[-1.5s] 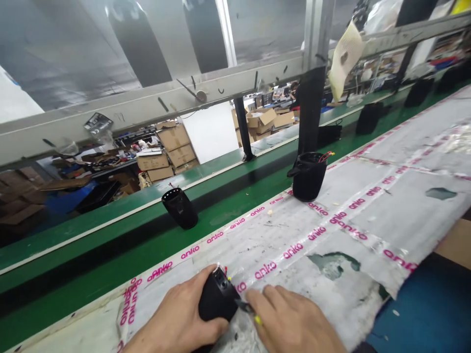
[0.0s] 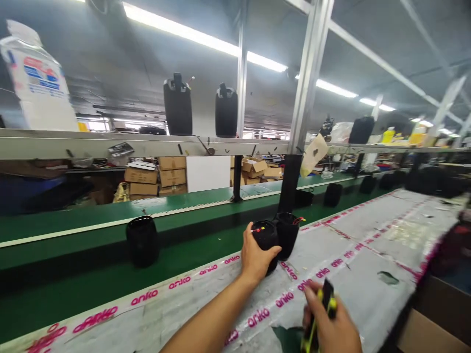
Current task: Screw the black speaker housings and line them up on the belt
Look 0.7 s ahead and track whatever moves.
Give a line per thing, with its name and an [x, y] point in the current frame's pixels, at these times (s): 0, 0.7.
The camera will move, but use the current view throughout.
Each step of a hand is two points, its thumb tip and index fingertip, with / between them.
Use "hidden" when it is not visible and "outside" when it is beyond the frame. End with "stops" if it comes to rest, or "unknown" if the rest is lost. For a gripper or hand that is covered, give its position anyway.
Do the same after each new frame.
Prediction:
black speaker housing with wires: [265, 245] [276, 242]
yellow and black utility knife: [318, 316] [294, 219]
right hand: [305, 284]/[305, 281] [290, 223]/[294, 219]

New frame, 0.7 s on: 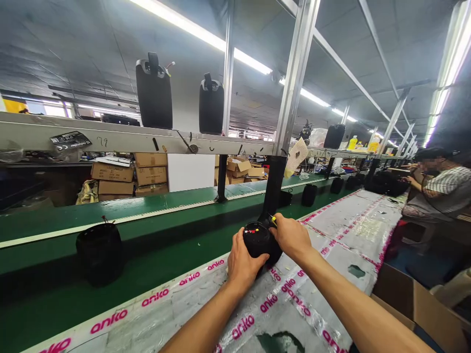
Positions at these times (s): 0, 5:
black speaker housing with wires: [100, 254] outside
left hand: [263, 248]/[246, 227] outside/[187, 316]

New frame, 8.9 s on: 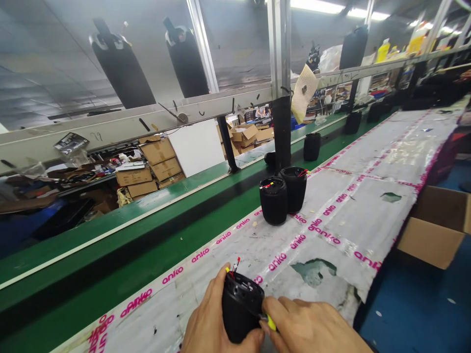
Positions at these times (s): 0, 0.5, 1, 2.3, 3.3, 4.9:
black speaker housing with wires: [241, 310] [240, 308] [242, 327] [251, 329] stops
yellow and black utility knife: [272, 324] [281, 332] hidden [284, 342] [289, 343] [284, 346]
left hand: [246, 328]/[229, 266] [245, 325]/[232, 266] [246, 340]/[245, 282] outside/[251, 293] [249, 352]/[256, 314] [253, 352]/[254, 298]
right hand: [287, 323]/[274, 332] [271, 320]/[269, 327] unknown

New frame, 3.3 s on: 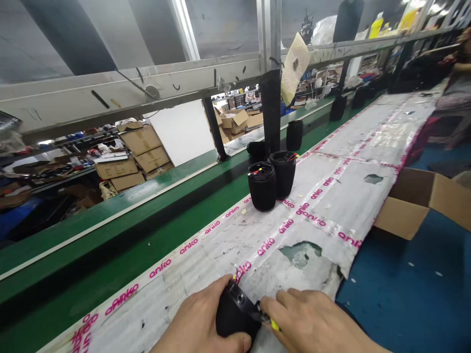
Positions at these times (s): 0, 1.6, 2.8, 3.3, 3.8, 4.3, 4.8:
black speaker housing with wires: [237, 317] [239, 317] [242, 320] [242, 323] [245, 323] [242, 320] [239, 317]
yellow and black utility knife: [275, 325] [270, 327] hidden hidden [273, 342] [264, 335] [281, 330]
left hand: [236, 339]/[243, 301] [240, 338]/[241, 284] [239, 336]/[230, 277] [243, 336]/[230, 278] [244, 340]/[229, 277] [241, 334]/[227, 277] [239, 332]/[226, 273]
right hand: [287, 313]/[273, 317] [273, 321]/[272, 317] unknown

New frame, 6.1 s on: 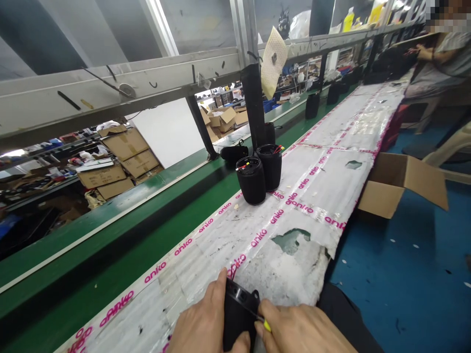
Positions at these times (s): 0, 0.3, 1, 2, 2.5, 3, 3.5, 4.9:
black speaker housing with wires: [239, 317] [241, 316] [234, 310] [235, 313] [237, 313] [237, 314] [237, 315] [223, 281]
yellow and black utility knife: hidden [267, 327] [280, 306] [300, 307] [298, 298] [299, 297] [299, 297] [262, 281]
left hand: [235, 330]/[225, 270] [235, 333]/[225, 274] [227, 320]/[217, 269] [227, 326]/[221, 270] [231, 326]/[219, 271] [233, 327]/[220, 271] [233, 329]/[221, 271] [230, 309]/[193, 243]

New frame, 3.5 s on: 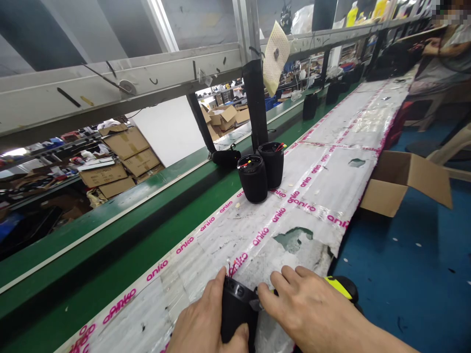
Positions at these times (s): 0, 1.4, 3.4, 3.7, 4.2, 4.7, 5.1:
black speaker housing with wires: [239, 313] [225, 280] [215, 289] [220, 293] [221, 294] stops
yellow and black utility knife: [302, 295] [264, 280] [257, 292] [258, 300] [259, 307] [256, 311] [255, 312]
left hand: [235, 327]/[223, 269] [232, 308]/[194, 241] [224, 296]/[209, 244] [226, 302]/[210, 251] [229, 304]/[213, 253] [227, 307]/[212, 256] [227, 310]/[213, 257]
right hand: [282, 309]/[268, 297] [247, 282]/[244, 257] [258, 283]/[250, 287] [261, 291]/[253, 297] [255, 297]/[254, 300] [275, 300]/[265, 311] [275, 300]/[265, 312]

